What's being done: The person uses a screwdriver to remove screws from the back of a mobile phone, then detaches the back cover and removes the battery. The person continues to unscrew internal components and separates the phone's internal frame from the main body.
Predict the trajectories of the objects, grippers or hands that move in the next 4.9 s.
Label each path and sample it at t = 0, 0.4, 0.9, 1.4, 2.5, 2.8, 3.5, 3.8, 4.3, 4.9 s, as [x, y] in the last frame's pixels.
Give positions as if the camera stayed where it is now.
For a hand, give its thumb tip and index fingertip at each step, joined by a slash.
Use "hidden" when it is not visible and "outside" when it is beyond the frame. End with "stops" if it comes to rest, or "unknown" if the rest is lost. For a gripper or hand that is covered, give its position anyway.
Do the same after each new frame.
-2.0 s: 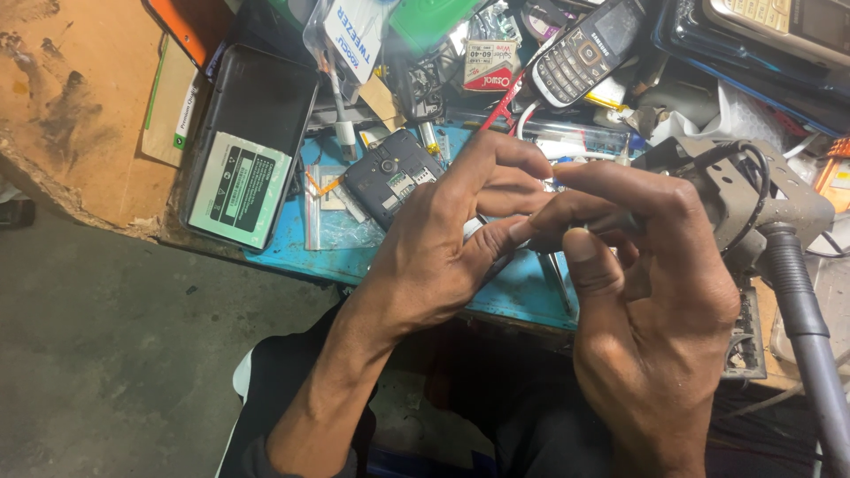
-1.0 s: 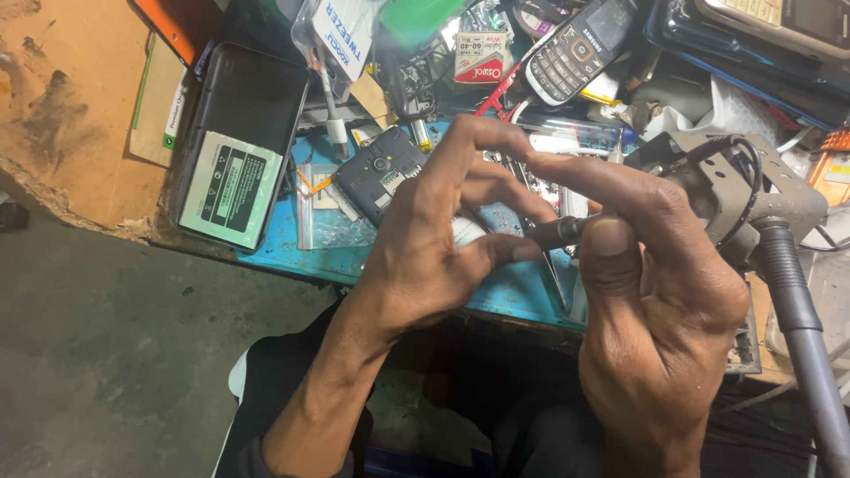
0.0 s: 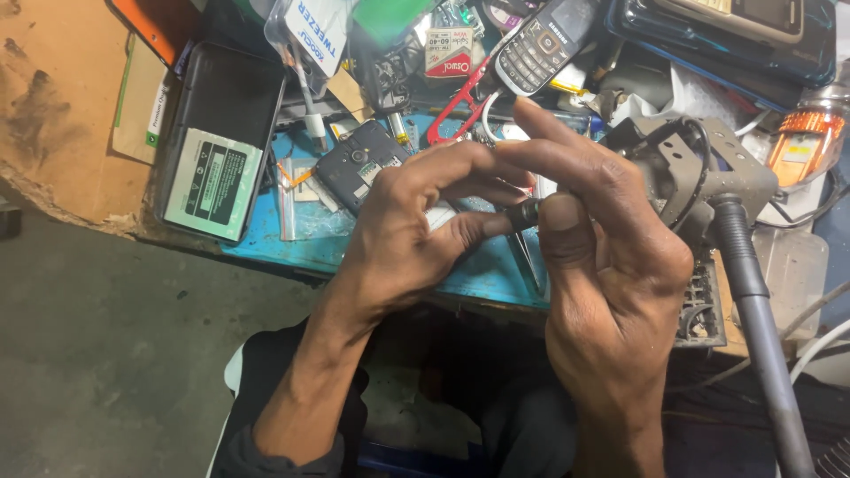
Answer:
dark green precision screwdriver: [541, 210] [535, 217] [548, 219] [539, 221] [561, 216] [580, 215] [618, 216] [620, 215] [638, 223] [655, 226]
left hand: [520, 216]/[510, 163] [525, 244]/[519, 191] [525, 241]/[526, 195] [528, 247]/[514, 201] [505, 195]/[498, 175] [482, 203]/[491, 171] [507, 226]/[503, 167] [508, 226]/[502, 165] [511, 265]/[532, 193] [506, 256]/[529, 203]
right hand: [549, 190]/[520, 164] [536, 207]/[508, 178] [559, 206]/[529, 165] [545, 219]/[511, 180] [508, 216]/[527, 153] [546, 204]/[560, 156] [583, 197]/[609, 164] [583, 191]/[607, 159] [626, 214]/[666, 189] [652, 238]/[690, 206]

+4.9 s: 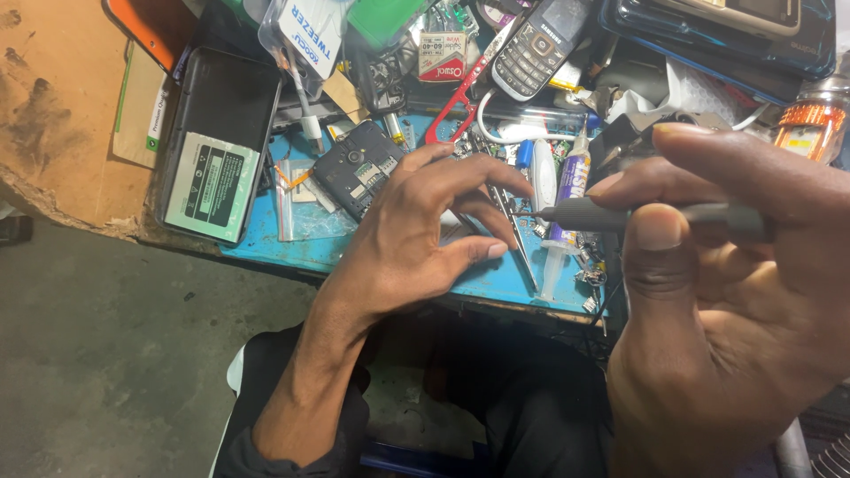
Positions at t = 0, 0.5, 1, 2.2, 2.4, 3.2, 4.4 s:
dark green precision screwdriver: [647, 216] [617, 216] [550, 229] [516, 235] [517, 235] [509, 237] [493, 261]
left hand: [503, 252]/[525, 198] [467, 173]/[474, 157] [456, 206]/[475, 173] [458, 206]/[471, 176] [447, 181]/[458, 155] [492, 255]/[497, 234] [496, 279]/[479, 213]
right hand: [644, 228]/[682, 195] [597, 190]/[628, 154] [514, 231]/[505, 183] [480, 235]/[467, 188] [473, 240]/[469, 180] [505, 233]/[472, 179] [486, 244]/[443, 204]

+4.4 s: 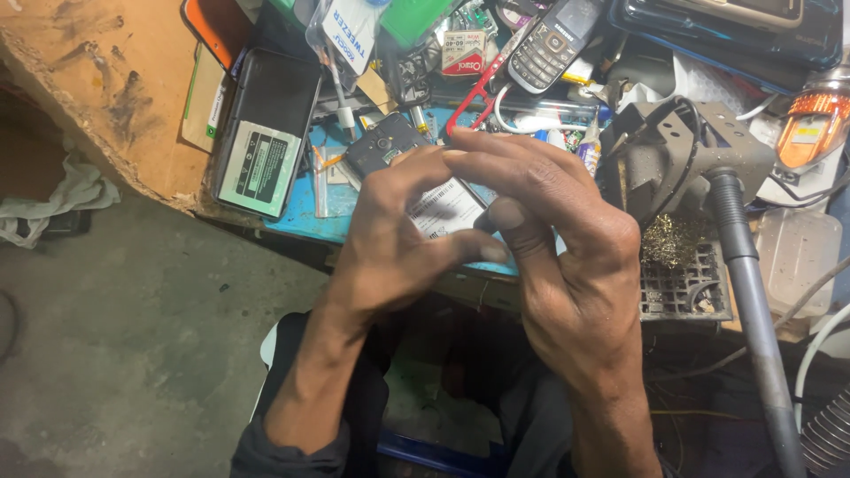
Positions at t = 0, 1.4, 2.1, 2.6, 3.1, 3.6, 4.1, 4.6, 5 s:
dark green precision screwdriver: [497, 218] [503, 195] [514, 202] [529, 202] [518, 197] [516, 202] [519, 203] [527, 212] [527, 218]
left hand: [501, 241]/[487, 183] [497, 229]/[474, 200] [430, 216]/[453, 185] [425, 216]/[455, 187] [422, 216]/[454, 185] [425, 209]/[454, 184] [425, 206]/[457, 187] [434, 211]/[452, 190] [431, 210]/[452, 191]
right hand: [489, 193]/[453, 161] [477, 219]/[489, 189] [473, 204]/[479, 180] [471, 202]/[506, 157] [482, 208]/[501, 126] [471, 224]/[489, 137] [463, 207]/[495, 131] [481, 215]/[514, 148] [481, 213]/[523, 139]

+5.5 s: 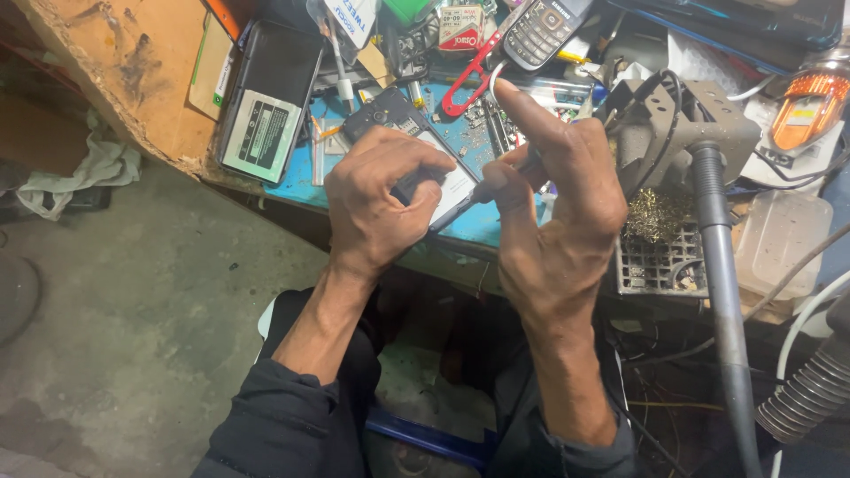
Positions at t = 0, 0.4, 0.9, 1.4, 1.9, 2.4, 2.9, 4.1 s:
dark green precision screwdriver: [521, 174] [513, 175] [514, 174] [513, 168] [511, 162] [522, 163] [553, 160] [603, 155]
left hand: [428, 183]/[448, 161] [429, 181]/[449, 162] [427, 183]/[444, 162] [426, 182]/[446, 160] [425, 180]/[447, 160] [421, 180]/[446, 159] [470, 212]/[467, 179] [480, 215]/[485, 197]
right hand: [479, 166]/[507, 97] [465, 167]/[486, 88] [477, 165]/[491, 108] [462, 165]/[500, 90] [478, 170]/[492, 100] [473, 162]/[524, 87] [504, 155]/[567, 90] [567, 143]/[647, 84]

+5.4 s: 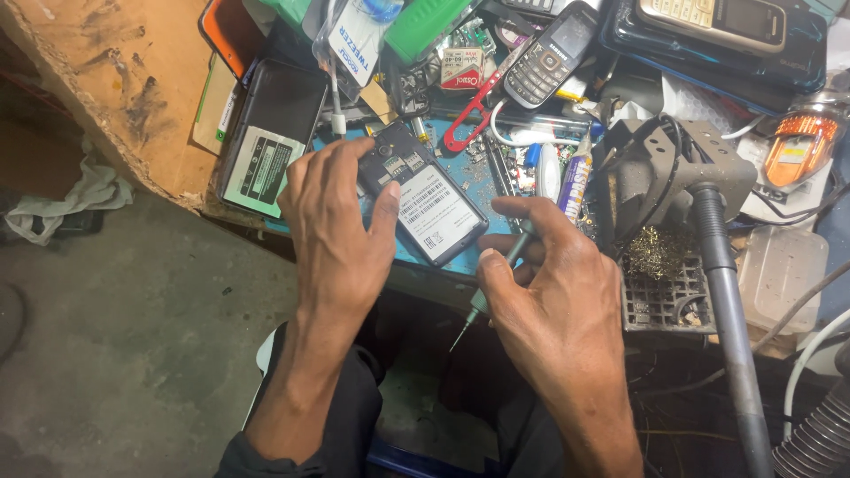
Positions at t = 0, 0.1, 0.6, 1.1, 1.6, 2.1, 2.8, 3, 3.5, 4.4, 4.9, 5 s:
dark green precision screwdriver: [498, 276] [498, 274] [497, 276] [539, 220] [550, 208] [535, 207] [515, 206] [506, 203] [502, 199] [504, 194] [507, 204] [507, 203]
black smartphone with open back and white label: [420, 194] [420, 195] [396, 216] [386, 204] stops
left hand: [395, 189]/[369, 141] [395, 188]/[367, 146] [344, 187]/[320, 133] [339, 193]/[327, 161] [364, 197]/[355, 160] [458, 222]/[463, 192] [454, 218]/[458, 193] [455, 216]/[459, 192] [453, 210]/[463, 186] [483, 221]/[491, 195] [464, 206]/[481, 186] [458, 201]/[478, 182]
right hand: [492, 258]/[505, 197] [491, 253]/[503, 202] [493, 254]/[499, 203] [515, 202]/[548, 152] [523, 190]/[581, 138] [508, 205]/[542, 152] [491, 195]/[514, 145] [481, 193]/[493, 147] [463, 190]/[483, 134] [461, 186]/[478, 123] [491, 187]/[492, 139] [496, 181]/[493, 135]

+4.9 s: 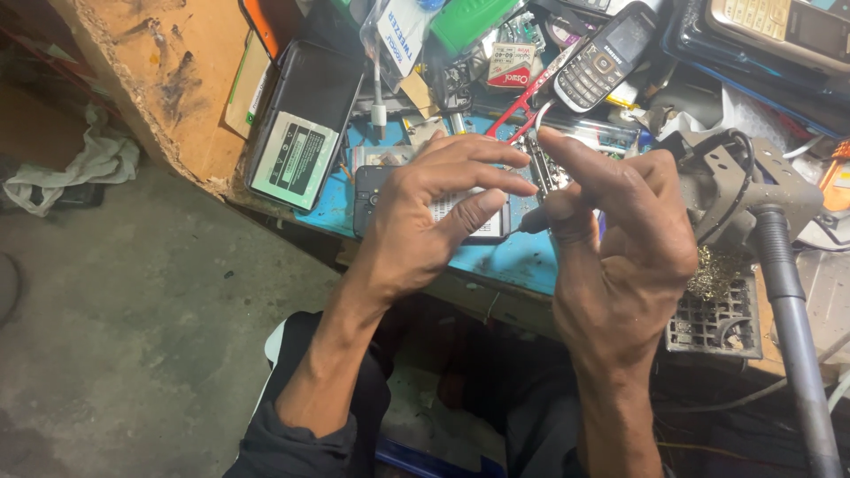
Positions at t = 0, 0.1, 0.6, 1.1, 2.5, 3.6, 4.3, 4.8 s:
left hand: [511, 207]/[527, 187] [507, 202]/[526, 182] [539, 247]/[539, 208] [543, 252]/[537, 207] [502, 206]/[536, 208] [487, 206]/[534, 187] [485, 215]/[530, 197] [484, 199]/[520, 209]
right hand: [545, 189]/[556, 138] [552, 184]/[559, 134] [581, 183]/[568, 144] [569, 189]/[569, 155] [576, 188]/[560, 165] [579, 190]/[562, 166] [567, 192]/[541, 180] [572, 191]/[542, 189]

